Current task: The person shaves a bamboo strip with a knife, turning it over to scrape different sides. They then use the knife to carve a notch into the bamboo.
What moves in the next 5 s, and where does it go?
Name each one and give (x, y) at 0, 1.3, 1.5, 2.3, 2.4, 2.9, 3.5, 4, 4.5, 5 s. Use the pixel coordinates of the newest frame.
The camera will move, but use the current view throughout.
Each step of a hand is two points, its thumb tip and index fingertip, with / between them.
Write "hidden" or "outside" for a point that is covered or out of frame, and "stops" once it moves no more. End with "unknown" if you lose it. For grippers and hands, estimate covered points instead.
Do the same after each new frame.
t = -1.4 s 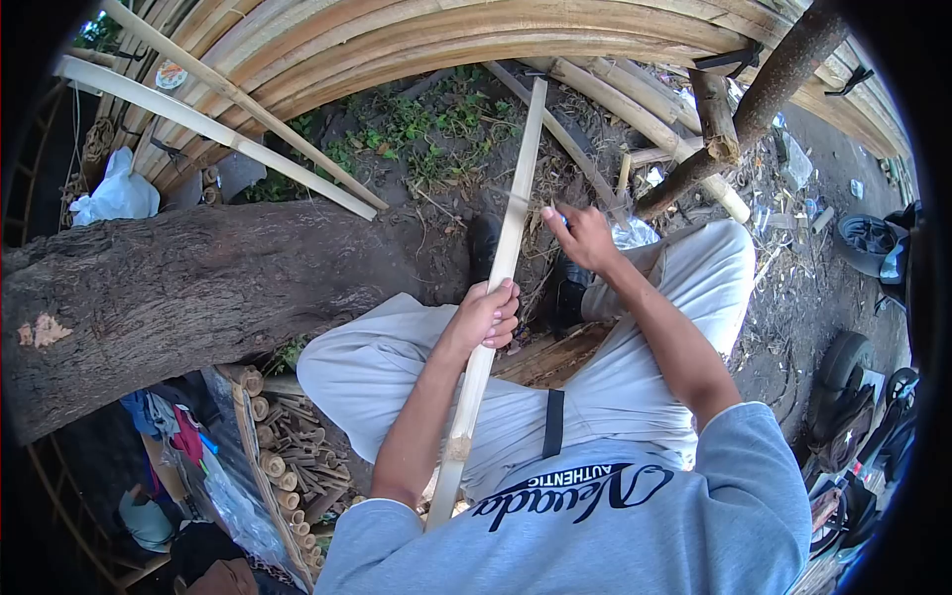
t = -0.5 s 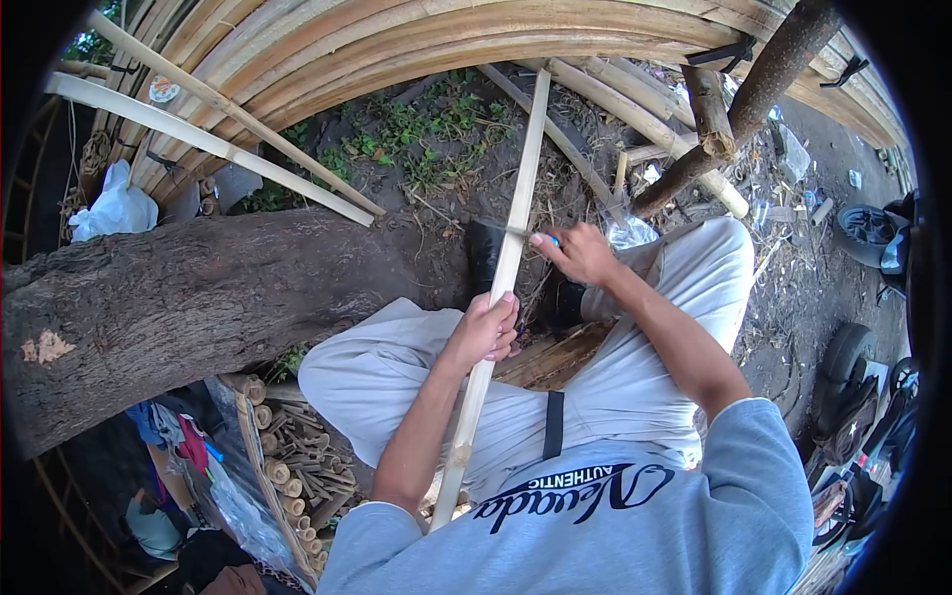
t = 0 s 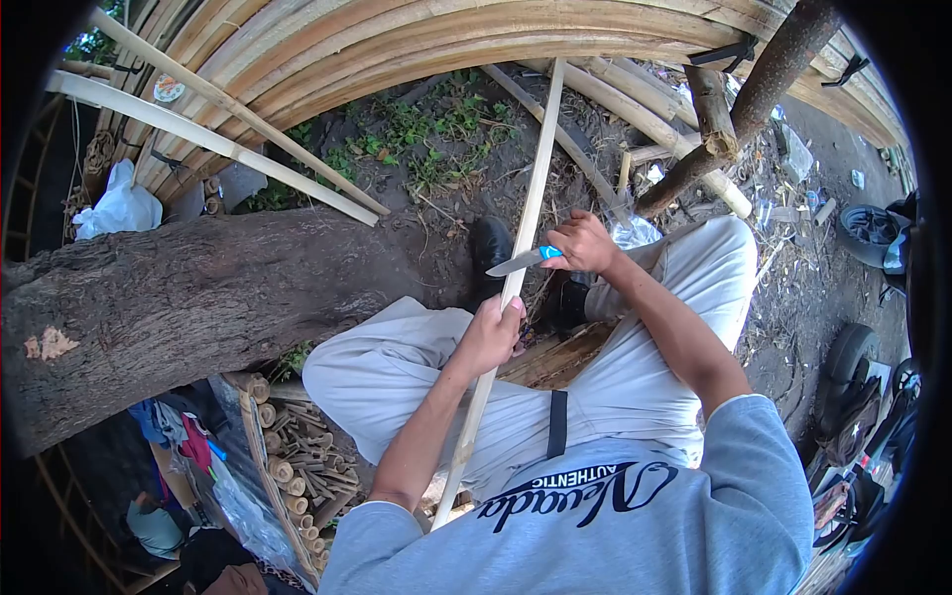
long pale bamboo strip: (512, 286) (498, 260) (500, 264) (504, 268) (501, 265) (518, 266) (529, 258) (496, 250) (508, 249) (503, 258)
knife with blue handle: (535, 257) (499, 271) (499, 282) (572, 177) (566, 180) (536, 214) (555, 183) (502, 265) (512, 268) (533, 210)
left hand: (520, 297)/(521, 318) (509, 273)/(510, 293) (512, 282)/(511, 300) (515, 275)/(523, 291) (511, 267)/(520, 284) (534, 288)/(534, 290) (542, 287)/(542, 299) (513, 274)/(507, 288) (514, 280)/(518, 298) (512, 275)/(524, 282)
right hand: (540, 270)/(554, 246) (510, 280)/(533, 278) (511, 291)/(533, 284) (577, 180)/(588, 206) (570, 183)/(577, 215) (518, 230)/(529, 250) (545, 190)/(553, 225) (511, 273)/(533, 275) (521, 277)/(543, 261) (544, 204)/(553, 225)

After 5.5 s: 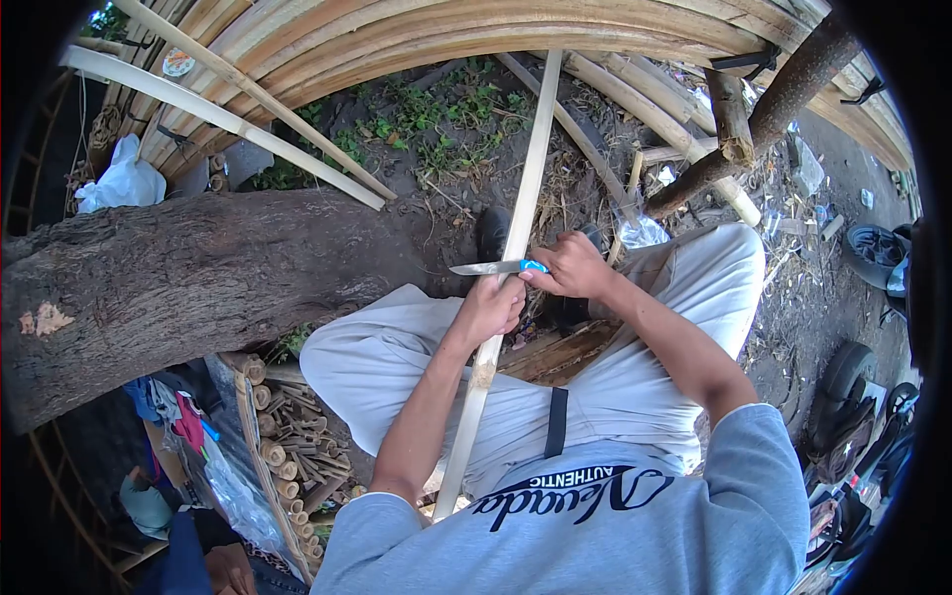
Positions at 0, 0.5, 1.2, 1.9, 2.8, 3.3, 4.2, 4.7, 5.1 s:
knife with blue handle: (513, 266) (579, 168) (518, 264) (541, 206) (545, 197) (513, 262) (525, 260) (522, 250) (552, 183)
left hand: (525, 273)/(517, 292) (531, 277)/(543, 287) (533, 283)/(523, 296) (525, 270)/(529, 276) (517, 273)/(524, 286) (507, 276)/(502, 277) (502, 284)/(491, 281) (503, 287)/(489, 282) (514, 290)/(503, 281)
right hand: (525, 274)/(550, 267) (580, 176)/(595, 195) (529, 270)/(551, 268) (547, 210)/(562, 228) (551, 205)/(568, 221) (523, 272)/(550, 269) (533, 266)/(556, 262) (530, 255)/(554, 262) (557, 194)/(574, 206)

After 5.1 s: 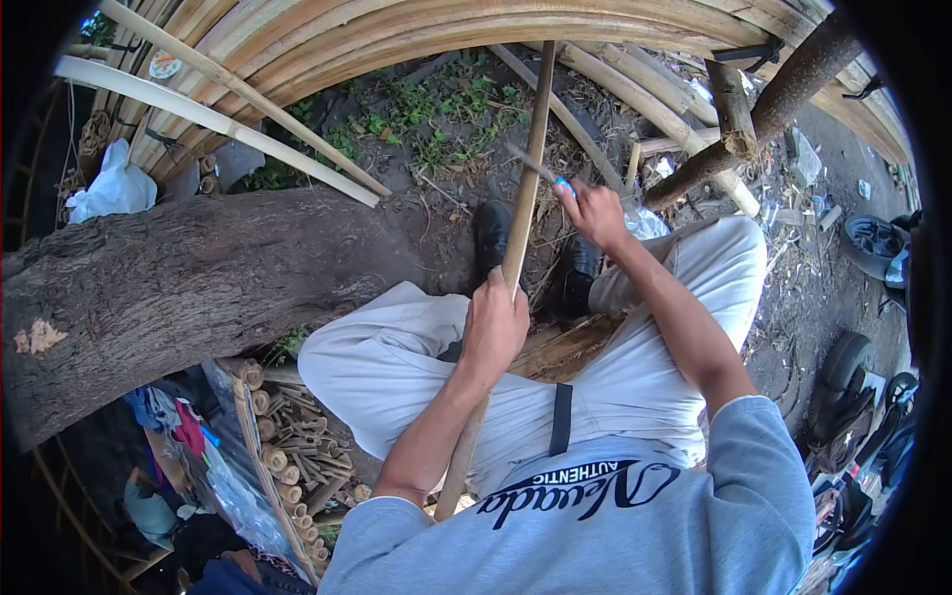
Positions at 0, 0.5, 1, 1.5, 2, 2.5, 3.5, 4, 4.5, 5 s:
long pale bamboo strip: (516, 247) (519, 249) (510, 240) (518, 247) (513, 237) (525, 257) (504, 232) (522, 233) (507, 236) (535, 246)
knife with blue handle: (552, 177) (550, 184) (513, 262) (542, 186) (512, 256) (551, 192) (517, 243) (528, 244) (519, 231) (555, 196)
left hand: (515, 288)/(504, 279) (523, 275)/(532, 279) (522, 270)/(515, 292) (526, 273)/(532, 280) (526, 271)/(526, 283) (532, 282)/(538, 293) (515, 263)/(521, 274) (528, 267)/(533, 276) (523, 265)/(526, 264) (546, 281)/(547, 268)
right hand: (557, 189)/(574, 200) (562, 179)/(567, 204) (526, 271)/(549, 266) (547, 200)/(574, 208) (523, 263)/(542, 269) (557, 200)/(576, 213) (528, 255)/(547, 257) (537, 255)/(560, 244) (528, 237)/(545, 247) (535, 214)/(543, 236)

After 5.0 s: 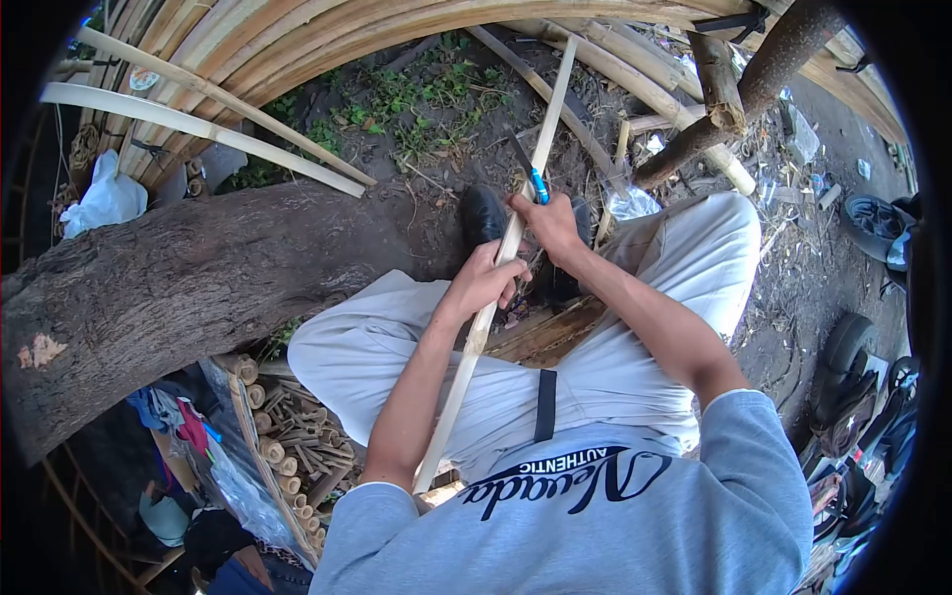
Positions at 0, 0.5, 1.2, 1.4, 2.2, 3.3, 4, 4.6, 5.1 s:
long pale bamboo strip: (515, 229) (515, 213) (505, 209) (505, 215) (506, 215) (510, 216) (504, 216) (511, 221) (502, 219)
knife with blue handle: (534, 177) (541, 148) (494, 244) (515, 194) (529, 171) (548, 149) (501, 244) (551, 153) (497, 257)
left hand: (525, 264)/(528, 251) (522, 264)/(525, 276) (509, 260)/(510, 268) (511, 258)/(518, 268) (507, 261)/(510, 268) (519, 269)/(524, 273) (513, 260)/(511, 276) (520, 267)/(526, 269) (512, 261)/(505, 284)
right hand: (513, 197)/(523, 218) (538, 151)/(542, 187) (509, 248)/(529, 244) (522, 203)/(535, 201) (534, 186)/(542, 189) (551, 159)/(570, 173) (510, 254)/(525, 237) (552, 167)/(564, 178) (508, 263)/(526, 258)

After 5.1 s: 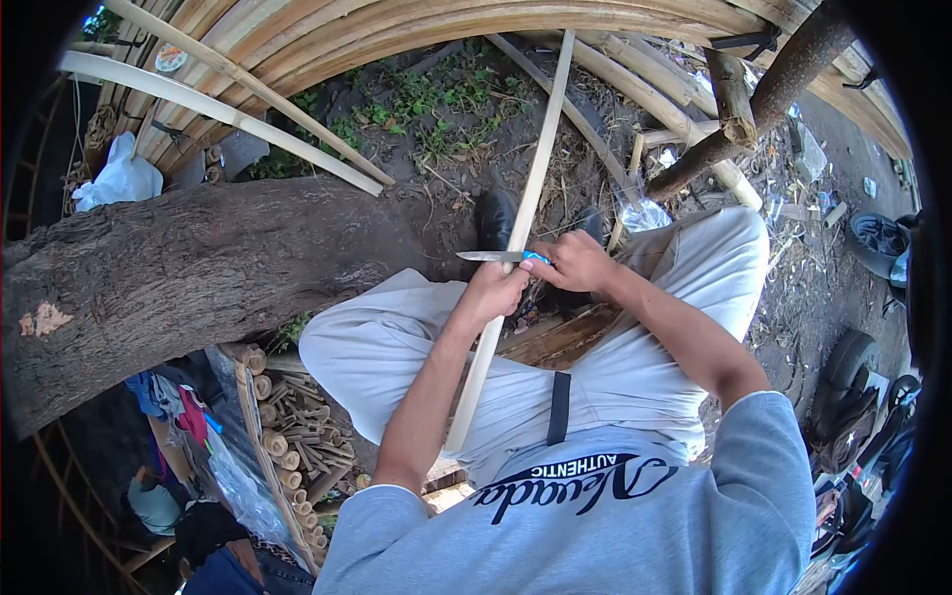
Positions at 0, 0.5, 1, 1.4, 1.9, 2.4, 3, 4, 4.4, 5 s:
knife with blue handle: (516, 257) (553, 176) (515, 260) (532, 212) (517, 260) (557, 173) (512, 257) (507, 245) (552, 177) (519, 259)
left hand: (531, 262)/(524, 284) (540, 265)/(543, 271) (531, 263)/(518, 285) (530, 263)/(536, 259) (529, 266)/(521, 287) (527, 273)/(526, 282) (521, 267)/(517, 278) (516, 262)/(519, 269) (530, 271)/(531, 280) (520, 281)/(511, 278)
right hand: (528, 263)/(544, 260) (560, 181)/(565, 200) (525, 263)/(539, 270) (541, 214)/(547, 233) (526, 268)/(547, 267) (558, 183)/(580, 200) (521, 263)/(543, 265) (515, 256)/(533, 247) (558, 188)/(568, 196) (526, 270)/(559, 277)

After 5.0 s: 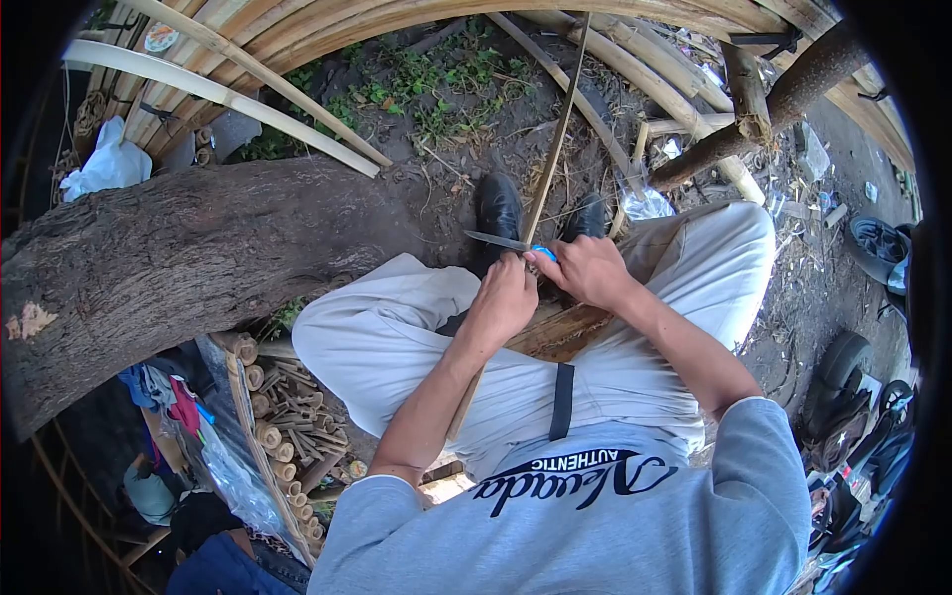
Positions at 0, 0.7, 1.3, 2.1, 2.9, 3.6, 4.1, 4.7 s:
long pale bamboo strip: (535, 213) (529, 207) (541, 204) (537, 193) (529, 190) stops
knife with blue handle: (525, 247) (520, 237) (559, 194) (552, 191) (523, 222) (515, 214) (516, 216) (517, 228)
left hand: (525, 270)/(515, 267) (527, 262)/(536, 258) (546, 262)/(538, 269) (541, 243)/(552, 246) (523, 235)/(528, 248) stops
right hand: (533, 259)/(565, 267) (532, 245)/(548, 258) (564, 191)/(576, 216) (559, 190)/(567, 212) (531, 235)/(553, 225) (525, 224)/(545, 238) (524, 233)/(550, 230) (527, 242)/(553, 238)

